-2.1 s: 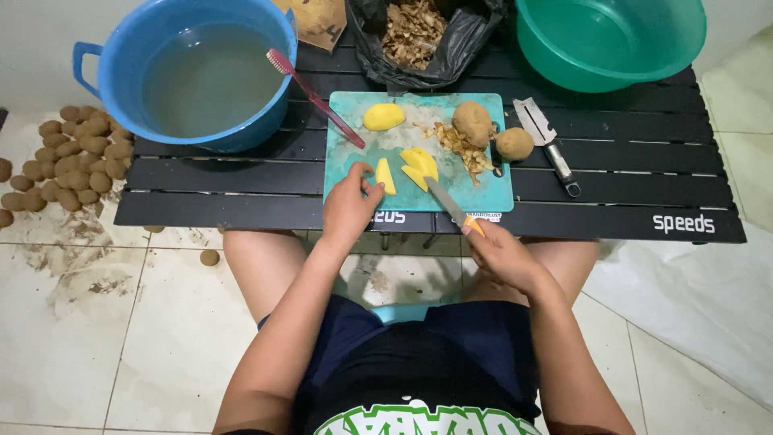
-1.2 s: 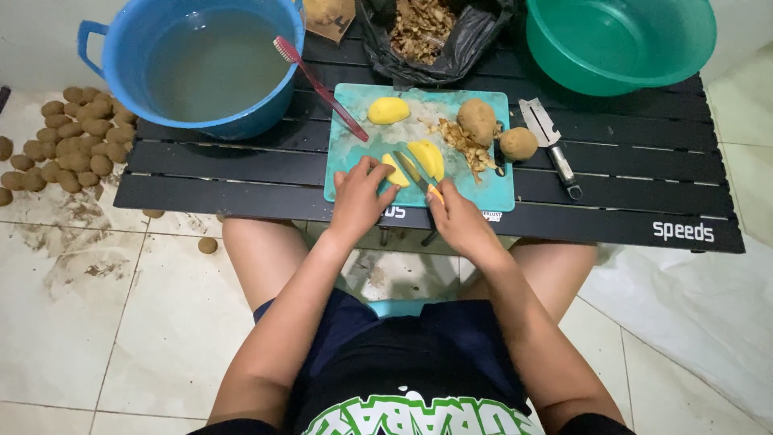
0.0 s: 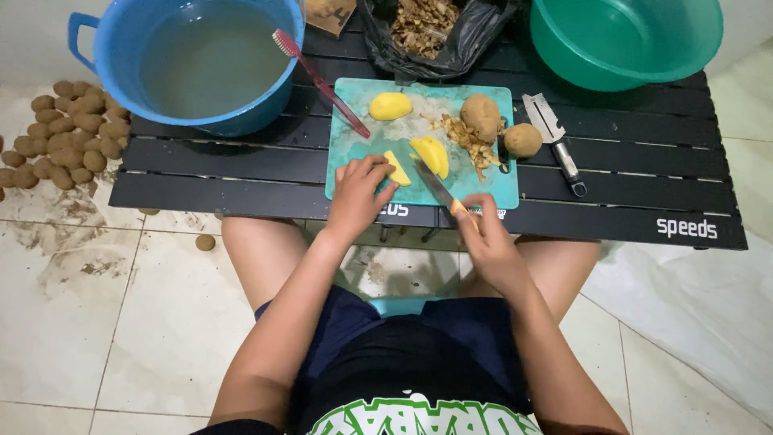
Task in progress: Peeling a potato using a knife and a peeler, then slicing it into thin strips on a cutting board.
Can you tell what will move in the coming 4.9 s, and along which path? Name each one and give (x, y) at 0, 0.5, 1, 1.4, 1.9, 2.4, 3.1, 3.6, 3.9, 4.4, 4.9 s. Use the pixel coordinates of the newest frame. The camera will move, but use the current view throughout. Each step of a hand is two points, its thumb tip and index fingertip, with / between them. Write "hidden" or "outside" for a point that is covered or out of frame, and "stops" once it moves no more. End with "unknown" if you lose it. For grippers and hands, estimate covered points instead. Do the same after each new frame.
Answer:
knife with orange handle: (444, 197) (409, 168) (403, 168) (423, 190) (433, 187) (402, 168) (416, 182) (442, 197) (401, 170) (398, 170) (424, 197)
right hand: (461, 215)/(460, 207) (422, 184)/(416, 180) (417, 182)/(410, 173) (449, 213)/(431, 194) (454, 207)/(447, 194) (416, 187)/(411, 174) (434, 205)/(428, 197) (460, 214)/(457, 197) (415, 193)/(412, 182) (418, 195)/(412, 181) (443, 225)/(438, 198)

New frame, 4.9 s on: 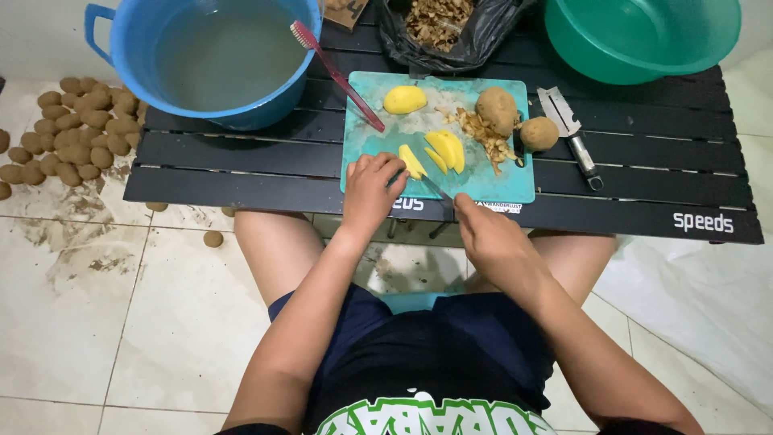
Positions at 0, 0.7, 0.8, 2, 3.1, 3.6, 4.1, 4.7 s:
knife with orange handle: (441, 193) (431, 180) (424, 178) (465, 199) (438, 198) (443, 203) (440, 196) (443, 191)
peeled potato slice cut into strips: (412, 162) (411, 162) (410, 162) (415, 157) (415, 157) (427, 156) (425, 160) (411, 120)
left hand: (407, 174)/(404, 170) (403, 175)/(403, 173) (403, 175)/(403, 173) (405, 175)/(402, 169) (393, 171)/(393, 165) (398, 155)/(415, 145) (415, 175)/(417, 153) (413, 116)/(411, 108)
right hand: (461, 222)/(454, 194) (438, 198)/(437, 186) (435, 197)/(436, 185) (494, 219)/(487, 206) (452, 203)/(450, 197) (459, 208)/(455, 201) (452, 198)/(449, 191) (463, 199)/(457, 194)

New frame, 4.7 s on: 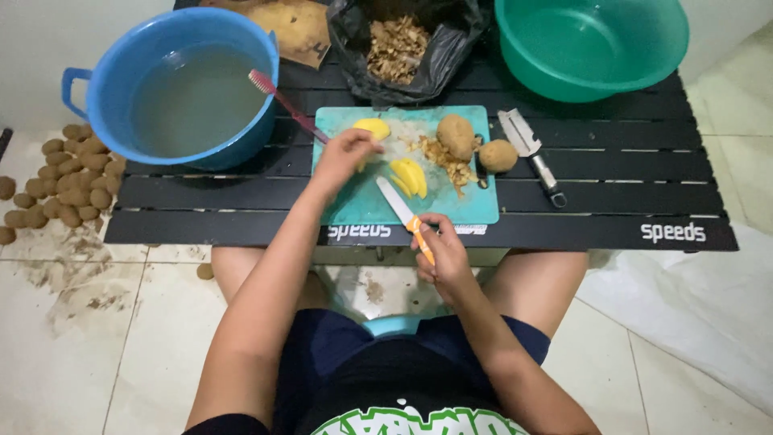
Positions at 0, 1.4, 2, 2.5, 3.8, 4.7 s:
knife with orange handle: (407, 217) hidden hidden (447, 186) (423, 201) (384, 177)
peeled potato slice cut into strips: (366, 153) (552, 71) (550, 38) stops
peeled potato slice cut into strips: (401, 185) (401, 185) (401, 185) (401, 185) (381, 186) (386, 183)
left hand: (376, 147)/(374, 140) (528, 84)/(527, 80) (545, 47)/(547, 23) (513, 31)/(513, 17) (376, 202)/(370, 183) (386, 195)/(378, 184)
right hand: (426, 224)/(421, 219) (462, 204)/(454, 178) (462, 197)/(454, 181) (457, 201)/(454, 185) (431, 215)/(432, 198) (401, 191)/(396, 184)

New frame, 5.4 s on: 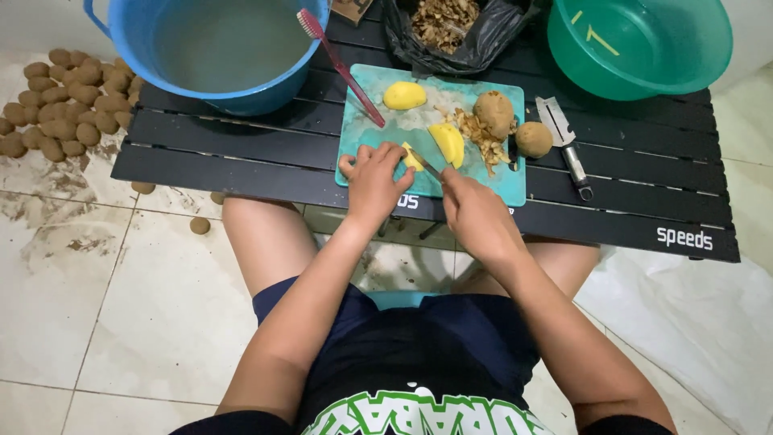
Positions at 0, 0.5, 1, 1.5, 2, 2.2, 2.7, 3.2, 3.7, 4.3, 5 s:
knife with orange handle: (432, 172) (446, 196) (440, 164) (423, 163) (423, 157) (426, 163) (446, 193) (422, 164) (422, 167) (452, 198) (453, 188)
left hand: (413, 170)/(405, 157) (411, 170)/(404, 158) (409, 169)/(404, 163) (410, 169)/(405, 163) (410, 168)/(405, 162) (410, 165)/(405, 161) (410, 167)/(405, 161) (406, 164)/(402, 167) (406, 165)/(400, 166) (405, 164)/(400, 166) (396, 163)/(404, 167)
right hand: (446, 191)/(439, 185) (465, 221)/(460, 200) (463, 190)/(452, 174) (438, 189)/(431, 173) (441, 180)/(432, 173) (444, 185)/(436, 173) (469, 223)/(464, 204) (440, 189)/(432, 176) (439, 195)/(431, 176) (476, 218)/(468, 204) (474, 193)/(468, 184)

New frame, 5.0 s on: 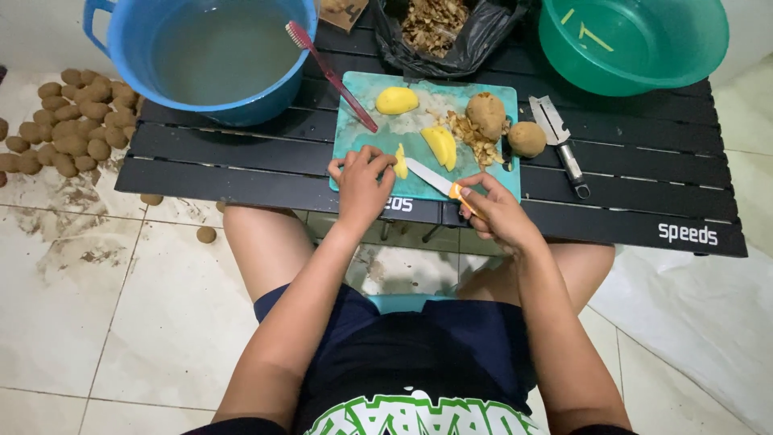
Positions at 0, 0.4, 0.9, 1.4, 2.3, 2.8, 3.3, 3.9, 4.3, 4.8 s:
knife with orange handle: (444, 186) (438, 194) (439, 191) (449, 185) (532, 176) (516, 175) (528, 184) (518, 189) (520, 174) (481, 185)
peeled potato slice cut into strips: (400, 163) (405, 168) (405, 163) (399, 155) (417, 109) outside (596, 52) (583, 52) stops
left hand: (387, 163)/(395, 167) (390, 170)/(400, 169) (403, 182)/(394, 153) (397, 166)/(395, 154) (422, 115)/(409, 115) outside (580, 60)/(569, 56) (603, 25)/(609, 6) outside (421, 153)/(432, 139)
right hand: (465, 189)/(460, 181) (457, 197)/(451, 189) (456, 194)/(451, 185) (464, 196)/(458, 182) (550, 195)/(537, 177) (540, 189)/(526, 177) (549, 194)/(536, 182) (544, 198)/(527, 188) (548, 185)/(534, 174) (497, 205)/(497, 184)

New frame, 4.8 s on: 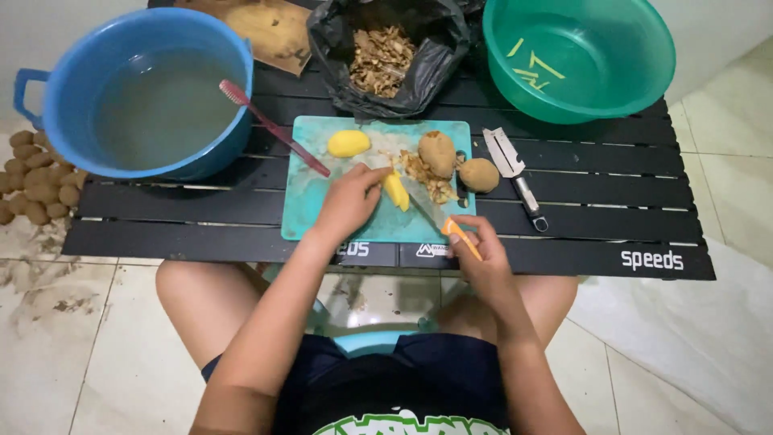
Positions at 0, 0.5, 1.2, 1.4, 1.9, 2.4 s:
knife with orange handle: (440, 219) (418, 223) (393, 207) (388, 186) (392, 201) (392, 201)
peeled half-moon potato slice: (394, 188) (385, 187) (356, 189) stops
left hand: (378, 190)/(390, 175) (381, 190)/(376, 180) (360, 216)/(351, 190) (361, 213)/(353, 187) (364, 212)/(352, 186) (362, 217)/(353, 192)
right hand: (455, 239)/(454, 217) (428, 241)/(427, 223) (396, 231)/(393, 209) (384, 226)/(380, 207) (520, 291)/(534, 277) (540, 279)/(557, 276)

